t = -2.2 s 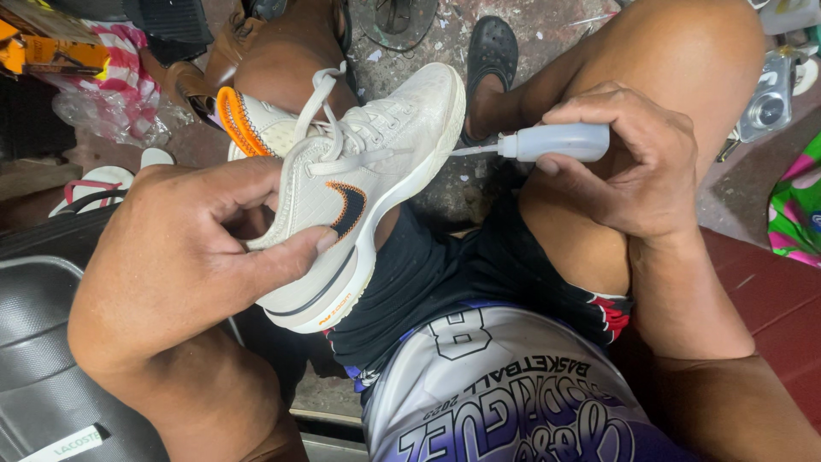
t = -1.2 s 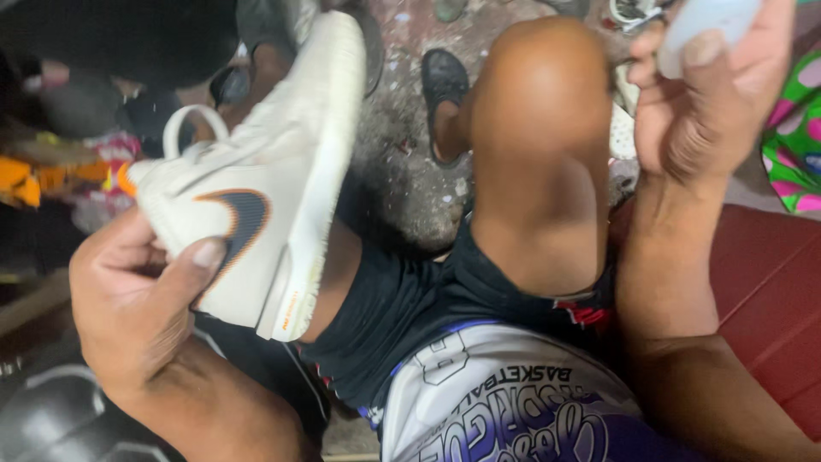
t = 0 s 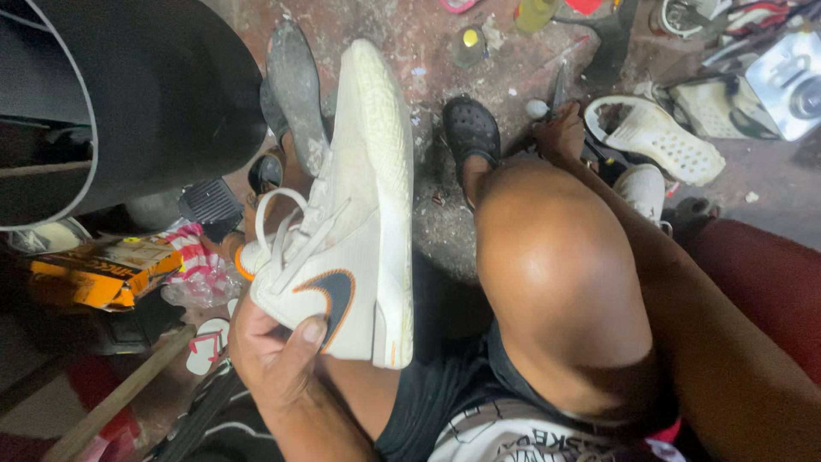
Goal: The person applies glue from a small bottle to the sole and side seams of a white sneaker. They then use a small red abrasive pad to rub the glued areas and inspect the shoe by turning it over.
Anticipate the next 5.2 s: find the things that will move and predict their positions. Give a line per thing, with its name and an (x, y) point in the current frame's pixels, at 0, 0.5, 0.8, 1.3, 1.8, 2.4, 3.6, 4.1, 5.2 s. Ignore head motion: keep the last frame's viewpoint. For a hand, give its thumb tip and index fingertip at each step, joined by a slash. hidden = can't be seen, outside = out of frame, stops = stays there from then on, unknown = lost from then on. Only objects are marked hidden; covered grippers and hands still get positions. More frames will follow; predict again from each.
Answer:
white sneaker with black and orange swoosh: (349, 218) (422, 333) (466, 387) (482, 381) (461, 382) (459, 358) (435, 324) (424, 309) (357, 301)
left hand: (316, 323)/(307, 276) outside/(370, 393) outside/(410, 420) outside/(419, 420) outside/(408, 407) (426, 443)/(409, 379) (388, 409)/(374, 310) (401, 388)/(402, 314) (299, 387)/(322, 313)
right hand: (535, 113)/(554, 98) (703, 341)/(627, 196) (601, 426)/(549, 259) (575, 390)/(598, 241) (556, 385)/(578, 230) (539, 343)/(560, 233) (475, 377)/(547, 230) (449, 362)/(542, 264) (456, 402)/(443, 384)

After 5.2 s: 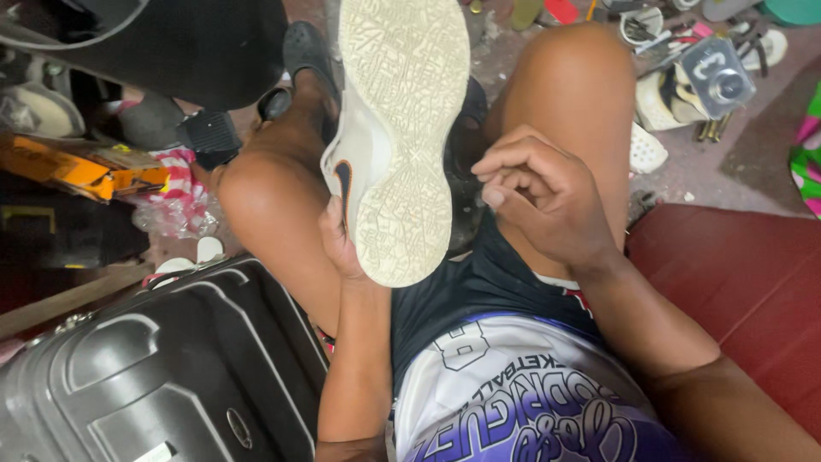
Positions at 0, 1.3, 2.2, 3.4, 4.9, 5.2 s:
white sneaker with black and orange swoosh: (398, 135) (346, 135) (411, 138) (397, 132) (406, 130) (406, 132)
small translucent glue bottle: hidden hidden (531, 89) (521, 100) stops
left hand: (329, 199)/(359, 151) (300, 206)/(318, 169) (320, 182)/(362, 155) (309, 213)/(370, 146) (313, 204)/(370, 148) (313, 204)/(369, 148)
right hand: (487, 193)/(481, 169) (625, 80)/(618, 80) (534, 84)/(550, 69) (528, 113)/(532, 70) (513, 117)/(537, 56) (512, 118)/(534, 55)

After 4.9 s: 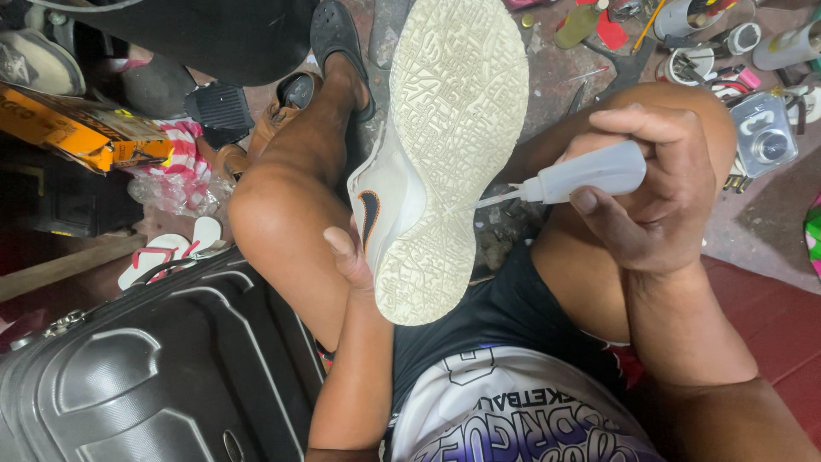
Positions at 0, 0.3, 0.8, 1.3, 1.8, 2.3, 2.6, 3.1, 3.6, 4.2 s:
white sneaker with black and orange swoosh: (436, 160) (436, 162) (439, 163) (443, 163) (447, 166) (447, 166) (454, 167) (451, 165) (445, 157) (448, 158)
small translucent glue bottle: (585, 175) (583, 174) (601, 171) (590, 179) (591, 180) (588, 181) (603, 175) (604, 174) (600, 171) (592, 170)
right hand: (572, 183)/(615, 122) (571, 183)/(612, 121) (579, 173)/(623, 117) (577, 185)/(619, 130) (576, 188)/(621, 126) (571, 190)/(618, 136) (588, 179)/(635, 120) (586, 180)/(639, 121) (580, 174)/(634, 120) (575, 175)/(629, 120)

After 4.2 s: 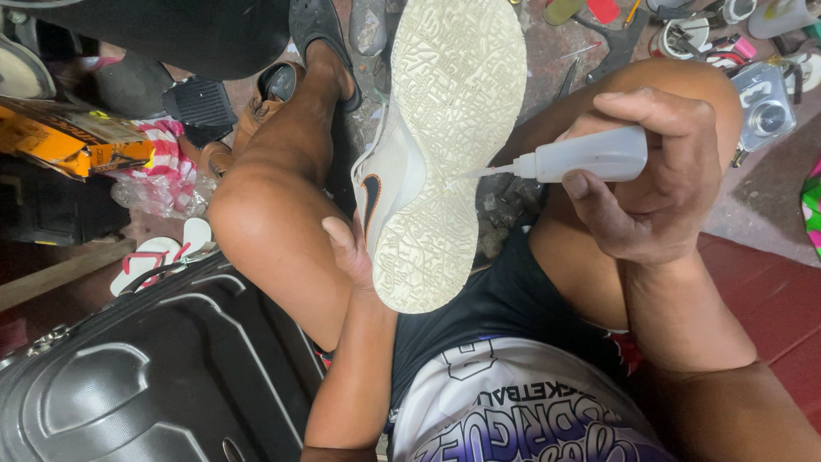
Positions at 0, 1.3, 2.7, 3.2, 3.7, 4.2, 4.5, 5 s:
white sneaker with black and orange swoosh: (436, 148) (395, 145) (446, 136) (480, 190) (479, 183) (476, 178) (483, 188) (474, 178)
small translucent glue bottle: (584, 157) (732, 64) (552, 84) stops
left hand: (322, 225)/(395, 164) (339, 198)/(399, 148) (334, 211)/(409, 146) (362, 265)/(428, 176) (386, 266)/(422, 185) (385, 263)/(422, 187) (397, 264)/(426, 187) (397, 258)/(419, 183)
right hand: (566, 162)/(621, 102) (713, 76)/(738, 46) (697, 55)/(679, 48) (530, 247)/(514, 145) (513, 259)/(505, 154) (537, 228)/(503, 146) (512, 221)/(496, 155) (500, 236)/(479, 157)

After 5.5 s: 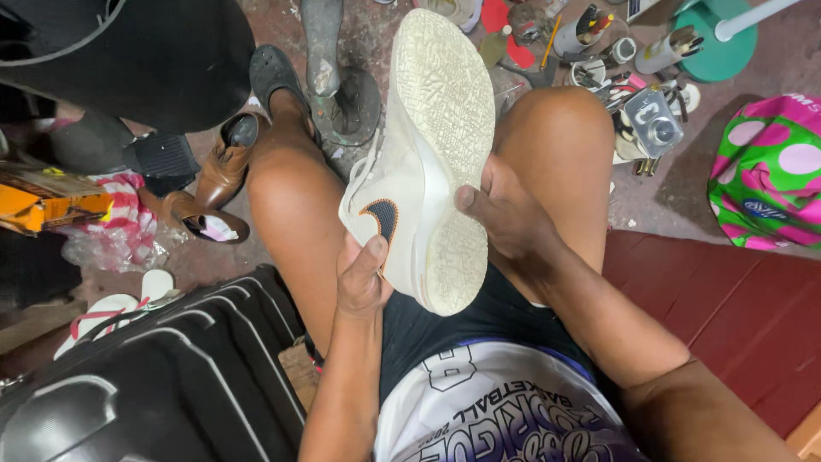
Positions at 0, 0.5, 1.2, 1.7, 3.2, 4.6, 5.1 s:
white sneaker with black and orange swoosh: (423, 167) (415, 166) (384, 162) (381, 160) (356, 74) (389, 102) (379, 105)
small red and cream abrasive pad: hidden hidden hidden hidden hidden (597, 147) (479, 172)
left hand: (379, 246)/(386, 188) (411, 250)/(405, 209) (401, 237)/(385, 206) (390, 227)/(372, 188) (345, 154)/(327, 123) (436, 198)/(396, 145) (437, 205)/(386, 145)
right hand: (466, 201)/(430, 155) (504, 147)/(440, 143) (453, 251)/(419, 174) (450, 241)/(419, 167) (466, 188)/(471, 174) (588, 149)/(598, 143) (477, 171)/(481, 172)

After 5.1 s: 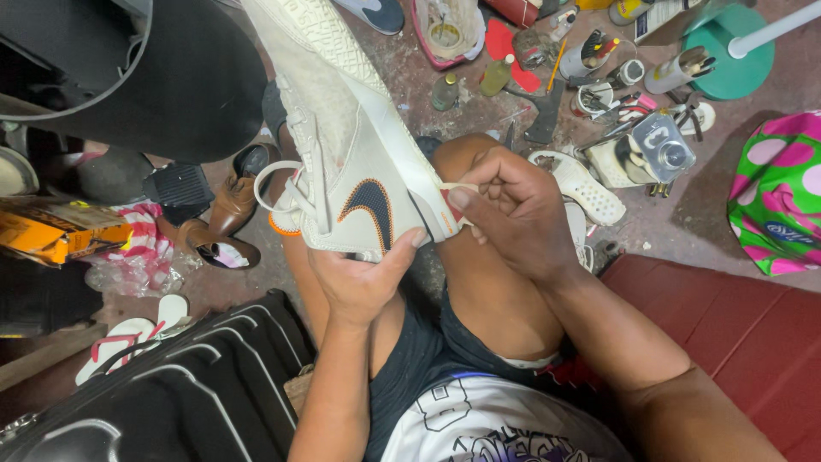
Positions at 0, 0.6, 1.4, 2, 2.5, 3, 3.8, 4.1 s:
white sneaker with black and orange swoosh: (349, 135) (347, 135) (354, 136) (371, 146) (382, 153) (383, 152) (370, 143) (367, 138)
small red and cream abrasive pad: (459, 198) (439, 169) (464, 199) (447, 171) (478, 149) (477, 201) (478, 200) (481, 212)
left hand: (415, 235)/(359, 174) (417, 229)/(359, 170) (419, 232)/(384, 196) (432, 241)/(392, 188) (444, 252)/(392, 189) (446, 248)/(395, 192) (426, 223)/(388, 184) (425, 220)/(390, 181)
right hand: (456, 197)/(462, 197) (442, 178)/(450, 176) (460, 202)/(465, 196) (456, 184)/(462, 180) (479, 143)/(486, 139) (474, 202)/(482, 198) (471, 204)/(478, 197) (470, 207)/(478, 199)

